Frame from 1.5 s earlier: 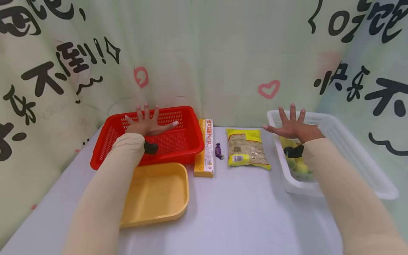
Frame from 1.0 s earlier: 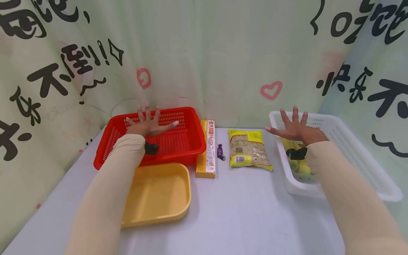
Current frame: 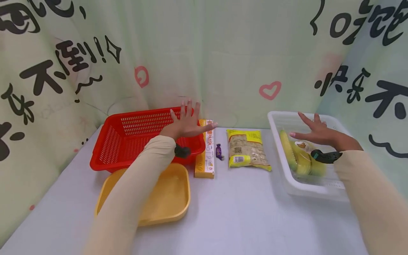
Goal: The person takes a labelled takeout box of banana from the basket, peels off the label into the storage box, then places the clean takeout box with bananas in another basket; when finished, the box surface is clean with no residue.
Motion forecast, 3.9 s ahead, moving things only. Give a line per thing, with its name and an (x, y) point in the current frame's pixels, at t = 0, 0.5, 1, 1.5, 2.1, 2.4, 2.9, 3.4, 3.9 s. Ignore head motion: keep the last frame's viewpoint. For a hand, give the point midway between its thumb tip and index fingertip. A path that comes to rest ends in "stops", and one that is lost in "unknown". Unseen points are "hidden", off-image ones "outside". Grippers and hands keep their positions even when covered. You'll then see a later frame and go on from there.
clear plastic box of bananas: (307, 156) (307, 156) (307, 156) (307, 156) (310, 151) (311, 149) (314, 145) (312, 134) (308, 131)
white banana label sticker: (306, 147) (306, 147) (306, 147) (306, 147) (309, 143) (311, 140) (314, 136) (312, 128) (303, 126)
left hand: (211, 115) (247, 129) (275, 142) (293, 159) (294, 162) (294, 162) (295, 162) (293, 159) (272, 131)
right hand: (300, 125) (320, 129) (327, 135) (329, 142) unknown

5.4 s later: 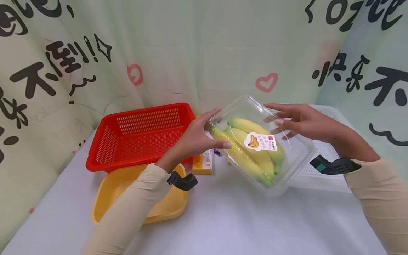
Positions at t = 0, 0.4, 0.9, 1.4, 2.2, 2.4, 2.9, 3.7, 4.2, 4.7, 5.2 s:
clear plastic box of bananas: (260, 145) (245, 154) (240, 168) (238, 197) (241, 208) stops
white banana label sticker: (260, 142) (248, 153) (246, 171) (245, 199) (247, 209) (246, 207) (245, 204) (243, 206) (243, 206) (242, 209) (242, 209)
left hand: (231, 125) (219, 138) (214, 159) (212, 186) (215, 203) stops
right hand: (273, 116) (260, 124) (254, 139) (247, 162) (238, 173) (236, 173) (239, 174) (239, 183) (237, 199) (236, 202) (238, 203)

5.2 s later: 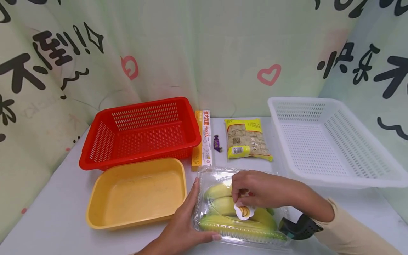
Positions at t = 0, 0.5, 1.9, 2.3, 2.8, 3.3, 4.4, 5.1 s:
white banana label sticker: (245, 210) (245, 211) (247, 213) (250, 212) (252, 209) (255, 202) (259, 193) (253, 181)
right hand: (241, 202) (242, 200) (244, 204) (247, 202) (249, 199) (252, 193) (255, 181) (252, 172)

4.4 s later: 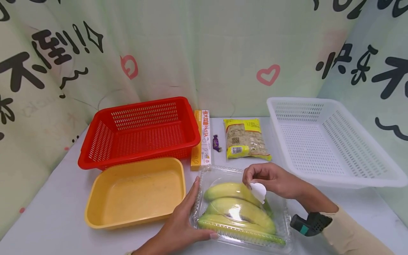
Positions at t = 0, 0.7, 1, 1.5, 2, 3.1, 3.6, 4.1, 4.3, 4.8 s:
white banana label sticker: (258, 192) (252, 181) (250, 183) (245, 181) (239, 177) (168, 182) (155, 188) (156, 199) (156, 200) (159, 197)
left hand: (213, 201) (214, 202) (214, 202) (211, 202) (186, 194) (119, 185) (114, 196) (116, 198) stops
right hand: (254, 180) (251, 172) (247, 167) (248, 166) (242, 162) (180, 167) (166, 178) (166, 189) (167, 187) (167, 179)

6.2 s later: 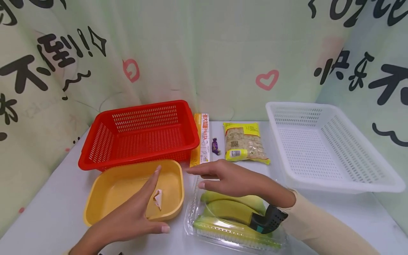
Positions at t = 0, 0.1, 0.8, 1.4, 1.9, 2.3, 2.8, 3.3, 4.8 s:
clear plastic box of bananas: (234, 214) (234, 214) (234, 214) (234, 214) (234, 214) (236, 211) (235, 207) (236, 204) (204, 164)
left hand: (172, 192) (176, 191) (190, 196) (202, 203) (207, 205) (207, 207) (206, 206) (205, 203) (172, 169)
right hand: (196, 177) (200, 178) (232, 180) (267, 194) (283, 205) (287, 214) (280, 208) (283, 204) (251, 164)

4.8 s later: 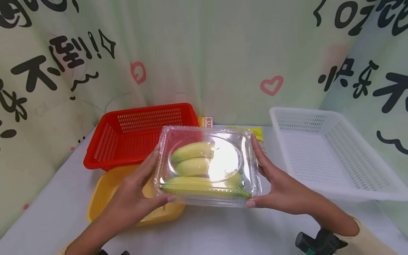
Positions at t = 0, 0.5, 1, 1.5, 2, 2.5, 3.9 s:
clear plastic box of bananas: (208, 166) (186, 153) (168, 134) (161, 122) (157, 126) (154, 130) (157, 137)
left hand: (176, 170) (157, 159) (141, 145) (138, 132) (135, 129) (135, 132) (137, 137)
right hand: (254, 167) (230, 154) (211, 137) (201, 125) (192, 126) (188, 130) (187, 133)

